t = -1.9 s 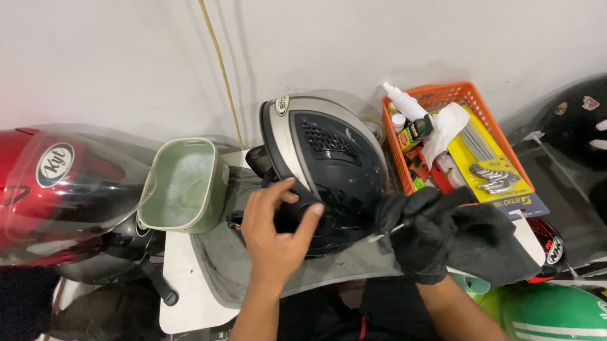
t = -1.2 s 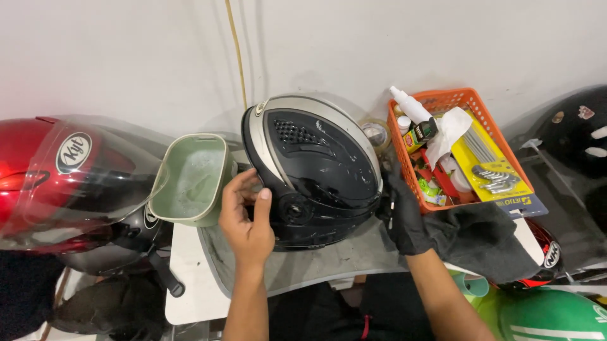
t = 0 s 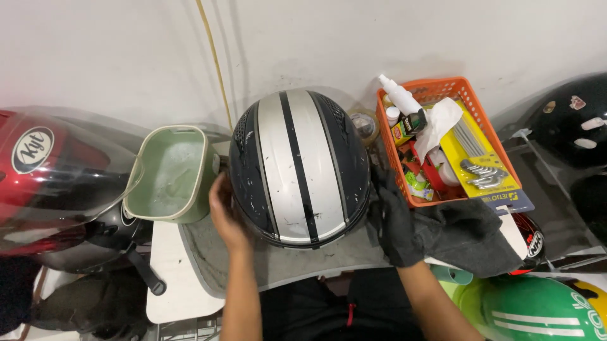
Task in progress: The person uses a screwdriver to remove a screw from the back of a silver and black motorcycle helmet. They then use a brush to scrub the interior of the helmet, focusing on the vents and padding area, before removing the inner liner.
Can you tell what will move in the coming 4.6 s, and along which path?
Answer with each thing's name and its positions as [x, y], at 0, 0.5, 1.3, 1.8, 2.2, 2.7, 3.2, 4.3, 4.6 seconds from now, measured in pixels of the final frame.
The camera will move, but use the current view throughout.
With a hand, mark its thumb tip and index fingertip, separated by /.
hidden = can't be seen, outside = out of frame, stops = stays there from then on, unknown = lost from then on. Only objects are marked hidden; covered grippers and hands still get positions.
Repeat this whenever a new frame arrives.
black and silver motorcycle helmet: [300, 168] [291, 164] [282, 160] [280, 163] [274, 162] [267, 163] [271, 166] [274, 166] [276, 166]
black-handled screwdriver: hidden hidden hidden hidden hidden [390, 213] [359, 225] [366, 224] [367, 222]
left hand: [210, 199]/[222, 174] [234, 227]/[231, 187] [200, 183]/[219, 159] [269, 218]/[230, 162] [269, 181]/[243, 136] [260, 185]/[234, 143] [282, 198]/[255, 157] [287, 201]/[260, 160] [290, 201]/[263, 160]
right hand: [386, 195]/[379, 188] [347, 228]/[386, 174] [323, 221]/[351, 177] [318, 231]/[349, 188] [350, 231]/[353, 200] [348, 199]/[365, 180] [329, 205]/[347, 210] [333, 211]/[341, 212] [335, 204]/[339, 209]

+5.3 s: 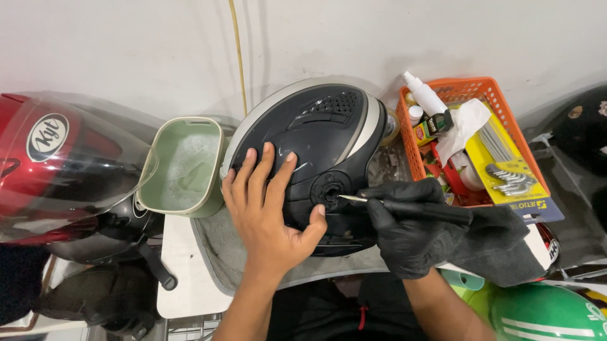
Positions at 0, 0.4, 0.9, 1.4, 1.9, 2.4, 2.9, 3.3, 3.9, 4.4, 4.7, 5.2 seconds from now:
black-handled screwdriver: [406, 207] [401, 211] [401, 209] [395, 210] [407, 211] [384, 220] [402, 206] [383, 222] [387, 229] [365, 222] [360, 219] [360, 224]
left hand: [319, 203]/[295, 159] [322, 202]/[298, 158] [323, 201]/[299, 157] [324, 200]/[299, 156] [323, 200]/[299, 154] [310, 190]/[291, 150] [313, 187]/[289, 147] [313, 191]/[290, 152] [310, 201]/[286, 162] [312, 198]/[289, 157] stops
right hand: [369, 197]/[396, 197] [363, 199]/[390, 201] [363, 200]/[389, 200] [369, 203]/[386, 199] [373, 197]/[399, 201] [365, 202]/[387, 203] [367, 192]/[390, 192] [357, 199]/[375, 200] [345, 208]/[364, 210] [334, 203]/[344, 200] [339, 203]/[337, 197] [331, 209]/[334, 195]

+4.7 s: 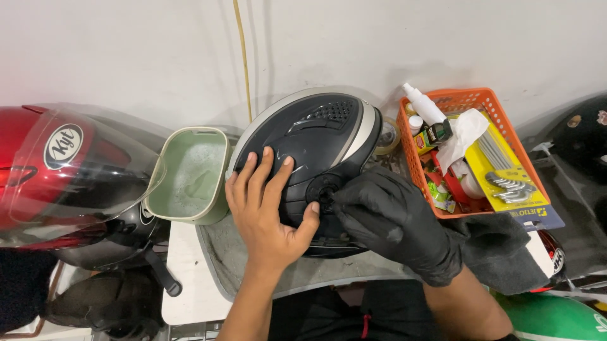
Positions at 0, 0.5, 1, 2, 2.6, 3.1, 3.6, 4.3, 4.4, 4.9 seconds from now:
black and silver motorcycle helmet: [305, 171] [306, 171] [307, 172] [307, 174] [307, 174] [301, 180] [289, 183] [298, 182] [297, 184] [314, 163]
black-handled screwdriver: [360, 223] [360, 228] [382, 221] [382, 215] [374, 216] [454, 202] hidden hidden hidden hidden
left hand: [313, 200]/[292, 162] [315, 200]/[294, 163] [317, 205]/[296, 167] [312, 211]/[294, 168] [312, 211]/[295, 169] [296, 222]/[275, 177] [245, 217]/[239, 174] [253, 226]/[216, 177] [260, 228]/[213, 179] [271, 242]/[218, 174]
right hand: [340, 207]/[338, 201] [332, 213]/[335, 199] [349, 210]/[354, 215] [353, 201]/[362, 202] [346, 207]/[353, 201] [415, 202]/[416, 200] [341, 226]/[344, 207] [356, 243]/[367, 202] [342, 239]/[353, 199] [345, 225]/[356, 212]

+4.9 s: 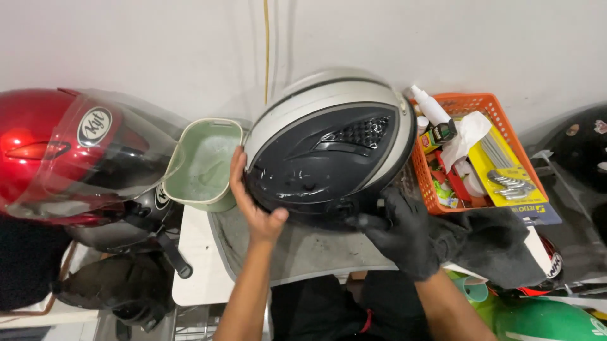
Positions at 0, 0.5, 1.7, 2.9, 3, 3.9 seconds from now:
left hand: [290, 220]/[241, 156] [285, 188]/[246, 142] [287, 234]/[289, 221] [356, 161]/[319, 105] [358, 163]/[320, 105] [364, 161]/[325, 106]
right hand: [357, 210]/[368, 197] [351, 205]/[362, 189] [372, 231]/[374, 212] [347, 218]/[358, 199] [348, 219]/[358, 197] [344, 224]/[360, 205]

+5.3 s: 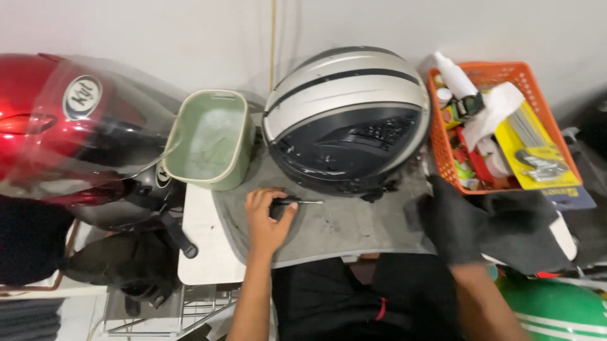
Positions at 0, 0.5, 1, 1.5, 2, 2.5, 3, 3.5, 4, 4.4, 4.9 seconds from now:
clear gray toothbrush: hidden [244, 200] [239, 187] [233, 174] [366, 187] [360, 188] [385, 184] [355, 196] [371, 194] [357, 197] [342, 200]
left hand: [293, 201]/[286, 197] [296, 204]/[293, 193] [293, 211]/[289, 195] [299, 209]/[278, 186] [297, 194]/[289, 190] [293, 186]/[286, 192] stops
right hand: [434, 204]/[435, 188] [296, 244]/[263, 210] [210, 163]/[214, 165] [258, 191]/[247, 176] [389, 198]/[379, 195] [383, 199]/[369, 199] [399, 201]/[383, 205] [368, 214]/[356, 222] [378, 213]/[364, 216] [370, 211]/[358, 219] [358, 215]/[347, 223]

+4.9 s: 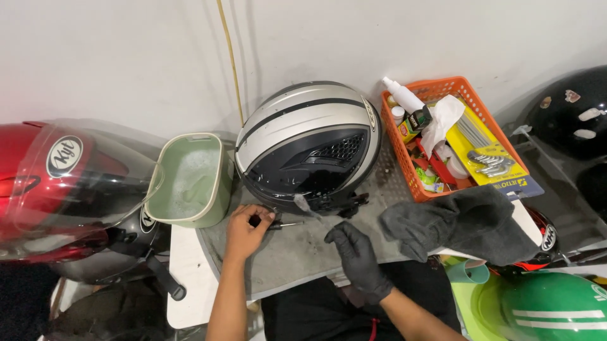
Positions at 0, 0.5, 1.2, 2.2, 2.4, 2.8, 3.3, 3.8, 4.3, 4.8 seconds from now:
clear gray toothbrush: [321, 219] [314, 221] [324, 220] [359, 193] [345, 198] [328, 204] [347, 196] [321, 193] [327, 198] [340, 202]
right hand: [337, 232]/[328, 241] [328, 235]/[318, 242] [336, 235]/[319, 240] [367, 216]/[351, 227] [356, 218]/[340, 228] [342, 227]/[325, 234] [352, 220]/[337, 224] [328, 220]/[310, 224] [328, 227]/[314, 229] [347, 225]/[330, 232]

